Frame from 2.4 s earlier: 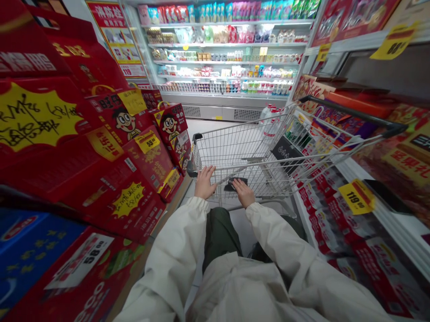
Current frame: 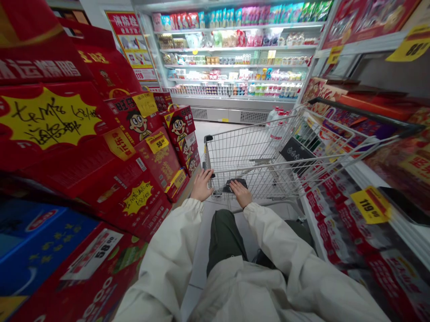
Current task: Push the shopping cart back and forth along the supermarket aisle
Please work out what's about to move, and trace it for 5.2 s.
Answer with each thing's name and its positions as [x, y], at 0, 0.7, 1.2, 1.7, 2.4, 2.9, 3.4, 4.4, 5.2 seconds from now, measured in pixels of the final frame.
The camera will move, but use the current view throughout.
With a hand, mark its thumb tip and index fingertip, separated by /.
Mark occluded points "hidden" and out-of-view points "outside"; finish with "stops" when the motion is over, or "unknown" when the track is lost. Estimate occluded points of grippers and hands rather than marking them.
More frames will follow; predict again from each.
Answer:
dark gray cloth: [235, 185] [229, 190] [225, 189] [220, 191] [216, 186] [215, 183] [218, 183] [229, 183] [237, 180]
left hand: [211, 188]/[213, 170] [203, 189]/[211, 171] [200, 193]/[211, 171] [199, 193]/[211, 172] [200, 190]/[209, 172] [200, 190]/[210, 173] [202, 190]/[210, 173] stops
right hand: [237, 189]/[228, 184] [231, 192]/[222, 188] [226, 193]/[218, 188] [220, 194]/[214, 190] [216, 192]/[209, 187] [217, 189]/[209, 184] [219, 186]/[211, 182] [229, 187]/[221, 181] [240, 186]/[231, 178]

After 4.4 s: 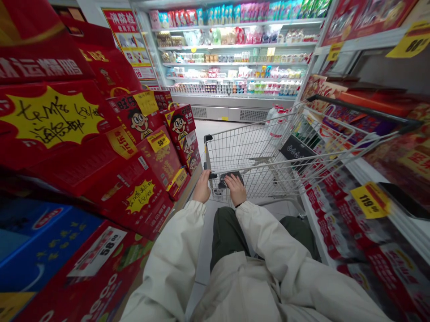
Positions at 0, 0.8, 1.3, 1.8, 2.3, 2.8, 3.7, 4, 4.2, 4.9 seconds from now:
dark gray cloth: [230, 180] [239, 177] [247, 176] [250, 173] [254, 173] [271, 182] [264, 162] [254, 172] stops
left hand: [206, 188]/[212, 170] [206, 188]/[212, 171] [219, 184]/[227, 166] [230, 182]/[238, 166] [230, 182]/[238, 166] [233, 181]/[238, 166] [242, 176]/[248, 164] [235, 179]/[245, 164] stops
right hand: [231, 184]/[223, 178] [242, 183]/[232, 176] [249, 182]/[239, 175] [252, 179]/[244, 173] [257, 178]/[248, 171] [276, 187]/[272, 177] [273, 168]/[263, 158] [260, 177]/[250, 170] [257, 178]/[248, 171] [263, 182]/[252, 171]

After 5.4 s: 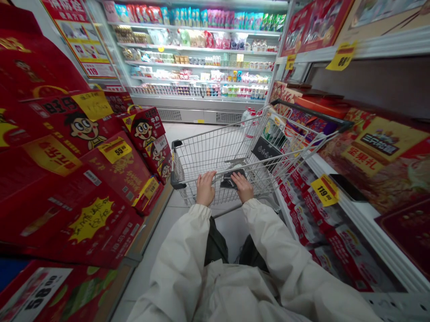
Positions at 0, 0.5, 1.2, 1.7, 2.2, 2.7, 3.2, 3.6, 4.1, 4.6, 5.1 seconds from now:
metal wire shopping cart: [239, 156] [239, 155] [239, 155] [238, 154] [232, 156] stops
dark gray cloth: [232, 179] [238, 177] [244, 173] [243, 174] [235, 177] [235, 182] [246, 180] [243, 180] [242, 179] [244, 180] [250, 177]
left hand: [210, 189]/[216, 173] [210, 189]/[216, 173] [235, 174]/[239, 165] [233, 181]/[236, 167] [219, 182]/[223, 170] [215, 185]/[220, 172] [216, 189]/[217, 170] [216, 189]/[217, 171] [212, 189]/[214, 170] [206, 186]/[207, 168] [244, 178]/[247, 163]
right hand: [241, 186]/[230, 176] [246, 185]/[235, 174] [252, 181]/[242, 170] [251, 183]/[241, 171] [242, 187]/[232, 176] [241, 191]/[232, 177] [253, 191]/[245, 176] [251, 192]/[241, 177] [250, 190]/[241, 175] [250, 191]/[240, 176] [255, 186]/[247, 173]

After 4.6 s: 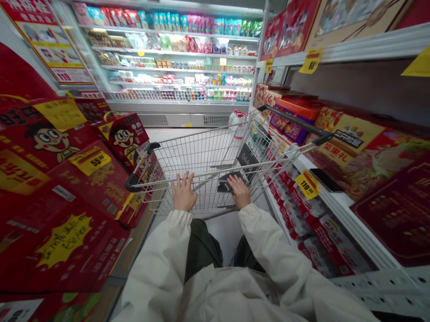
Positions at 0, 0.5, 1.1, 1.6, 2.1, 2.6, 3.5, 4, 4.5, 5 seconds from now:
dark gray cloth: [230, 182] [236, 180] [240, 178] [247, 177] [253, 177] [255, 179] [261, 168] [257, 169] [245, 168] [250, 165]
left hand: [193, 192]/[192, 174] [230, 181]/[232, 165] [227, 184]/[230, 167] [225, 185]/[229, 168] [224, 186]/[228, 169] [222, 186]/[227, 170] [223, 186]/[226, 170] [215, 186]/[220, 170] [206, 186]/[211, 173] [206, 190]/[207, 175]
right hand: [238, 193]/[227, 179] [242, 188]/[233, 175] [248, 189]/[240, 173] [254, 188]/[247, 172] [261, 189]/[253, 172] [263, 190]/[253, 174] [271, 178]/[264, 160] [264, 178]/[259, 162] [254, 176]/[247, 161] [242, 168]/[246, 157]

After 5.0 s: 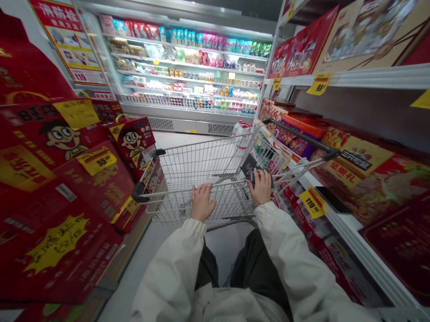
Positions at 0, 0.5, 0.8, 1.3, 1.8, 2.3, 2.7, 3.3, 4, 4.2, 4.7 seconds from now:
metal wire shopping cart: [221, 172] [221, 174] [221, 175] [223, 176] [222, 177] [223, 176] [224, 175] [227, 174] [228, 174] stops
dark gray cloth: [258, 178] [274, 179] [266, 183] [266, 181] [260, 181] [238, 185] [252, 181] [247, 183] [227, 185] [231, 183] [217, 187]
left hand: [212, 200]/[214, 185] [216, 205]/[218, 188] [215, 207]/[219, 189] [208, 212]/[209, 191] [186, 208]/[186, 189] [187, 212]/[187, 191] [189, 215]/[189, 194] [188, 217]/[186, 195] [190, 214]/[188, 192] [197, 213]/[195, 191] [195, 211]/[194, 191]
right hand: [250, 181]/[254, 169] [272, 177]/[272, 171] [262, 183]/[261, 174] [263, 184]/[267, 174] [259, 182]/[258, 173] [240, 186]/[238, 176] [251, 183]/[251, 173] [249, 183]/[247, 174] [227, 186]/[226, 178] [231, 184]/[231, 176] [217, 190]/[214, 182]

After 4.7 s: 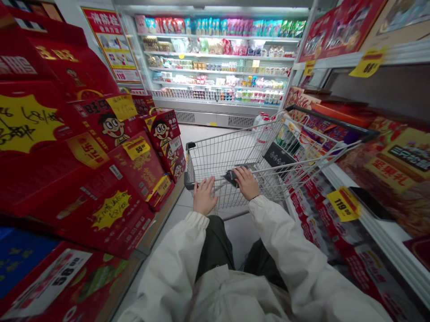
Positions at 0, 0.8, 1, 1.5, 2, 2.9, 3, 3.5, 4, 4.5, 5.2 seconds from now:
metal wire shopping cart: [250, 163] [251, 164] [249, 164] [248, 164] [249, 165] [248, 163] [248, 162] [244, 160] [238, 158] [236, 154] [242, 156]
dark gray cloth: [236, 176] [224, 178] [230, 176] [204, 183] [204, 183] [254, 172] [254, 171] [256, 165] [258, 157] [246, 168] [260, 175]
left hand: [215, 196]/[214, 178] [200, 196]/[199, 176] [196, 197]/[191, 177] [193, 202]/[190, 180] [191, 202]/[191, 181] [191, 198]/[191, 180] [189, 196]/[191, 180] [194, 191]/[196, 183] [208, 194]/[209, 180] [226, 197]/[229, 180] [229, 187]/[233, 172]
right hand: [236, 179]/[233, 171] [224, 180]/[222, 172] [230, 179]/[228, 170] [206, 187]/[202, 177] [206, 189]/[198, 179] [263, 175]/[254, 166] [262, 174]/[253, 166] [264, 170]/[254, 161] [263, 162]/[254, 153] [250, 171]/[241, 165] [268, 182]/[258, 173]

